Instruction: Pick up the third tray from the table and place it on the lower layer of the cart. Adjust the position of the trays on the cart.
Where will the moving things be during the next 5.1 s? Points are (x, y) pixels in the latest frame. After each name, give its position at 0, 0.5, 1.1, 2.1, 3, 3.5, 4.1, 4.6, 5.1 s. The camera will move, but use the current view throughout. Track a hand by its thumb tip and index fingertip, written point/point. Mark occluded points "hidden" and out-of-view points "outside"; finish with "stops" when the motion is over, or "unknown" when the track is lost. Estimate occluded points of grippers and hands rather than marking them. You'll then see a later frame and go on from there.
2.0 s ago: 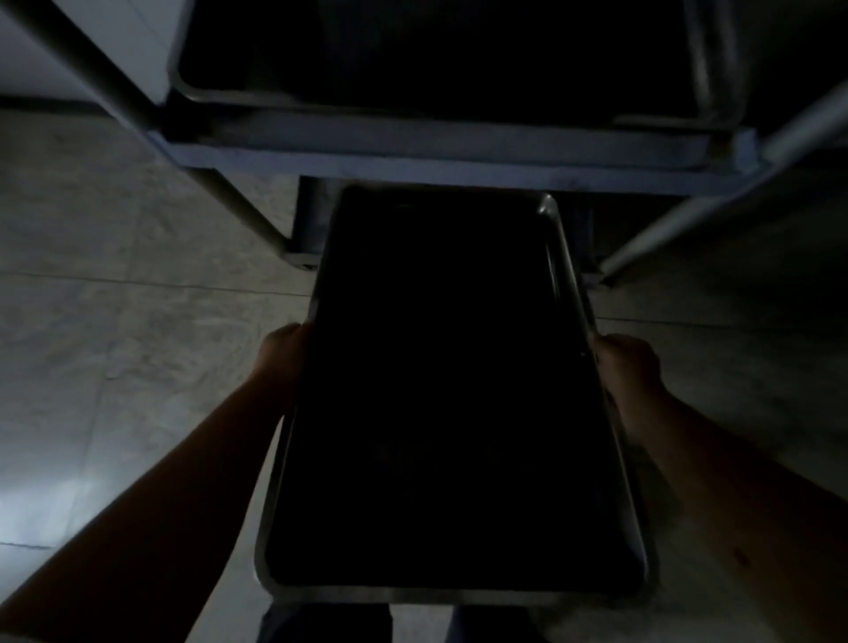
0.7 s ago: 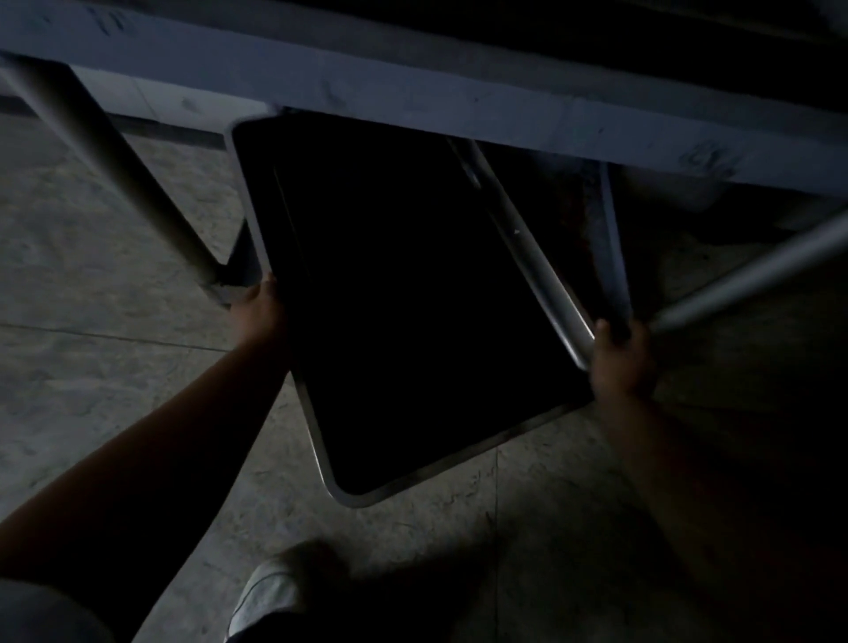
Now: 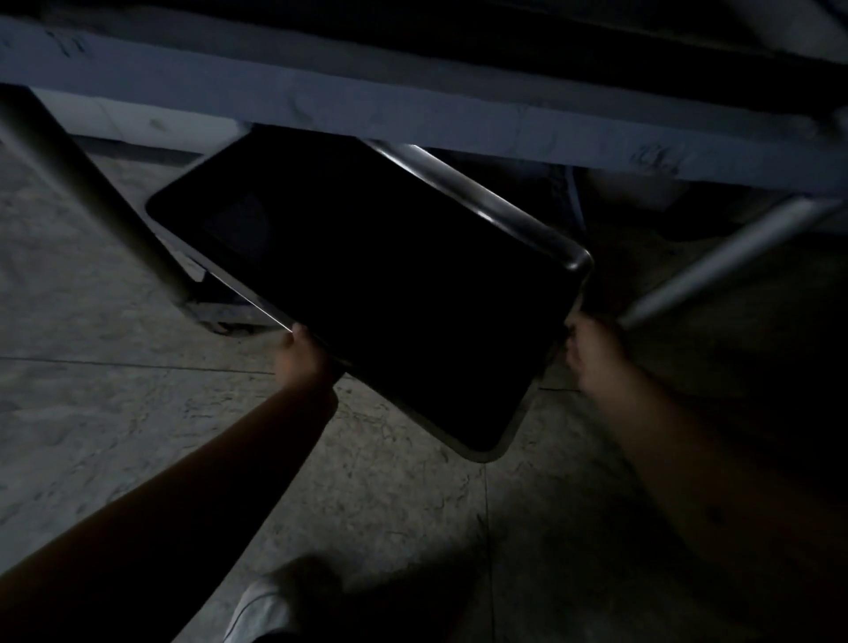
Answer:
dark rectangular metal tray: (378, 272) (392, 246) (404, 219) (415, 247) stops
left hand: (298, 325)/(322, 326) (377, 311)/(391, 312) (360, 308)/(351, 303) (400, 335)/(349, 270) unknown
right hand: (568, 313)/(558, 324) (568, 316)/(582, 309) (493, 322)/(504, 316) (457, 356)/(493, 289) unknown

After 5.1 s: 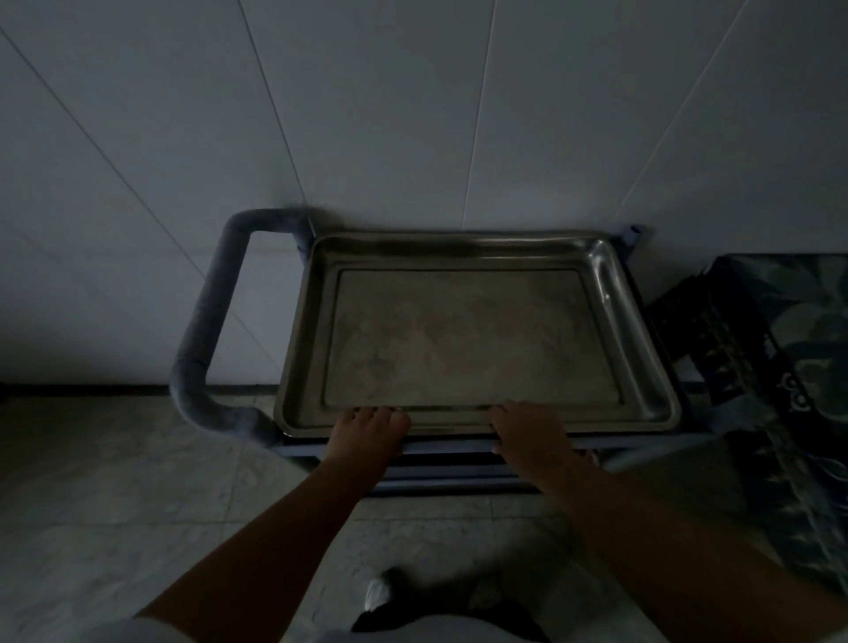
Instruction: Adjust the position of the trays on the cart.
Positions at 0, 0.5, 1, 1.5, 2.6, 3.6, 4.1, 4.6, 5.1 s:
dark rectangular metal tray: (449, 488) (449, 488) (449, 488) (449, 488) (449, 488) (449, 488) (449, 488) (435, 465) (437, 471)
rectangular metal tray: (448, 461) (448, 461) (448, 461) (448, 461) (455, 405) (460, 401) (446, 365) (446, 365) hidden
left hand: (392, 460)/(392, 429) (395, 475)/(400, 440) (410, 565)/(403, 483) outside/(413, 576) (401, 486)/(399, 448) (407, 494)/(394, 468) (420, 513)/(417, 474) (404, 499)/(407, 473) (404, 502)/(403, 489)
right hand: (494, 454)/(503, 426) (490, 443)/(502, 432) (467, 575)/(482, 493) outside/(531, 550) (446, 487)/(453, 456) (448, 493)/(453, 468) (464, 508)/(464, 473) (459, 496)/(459, 479) (459, 497)/(463, 490)

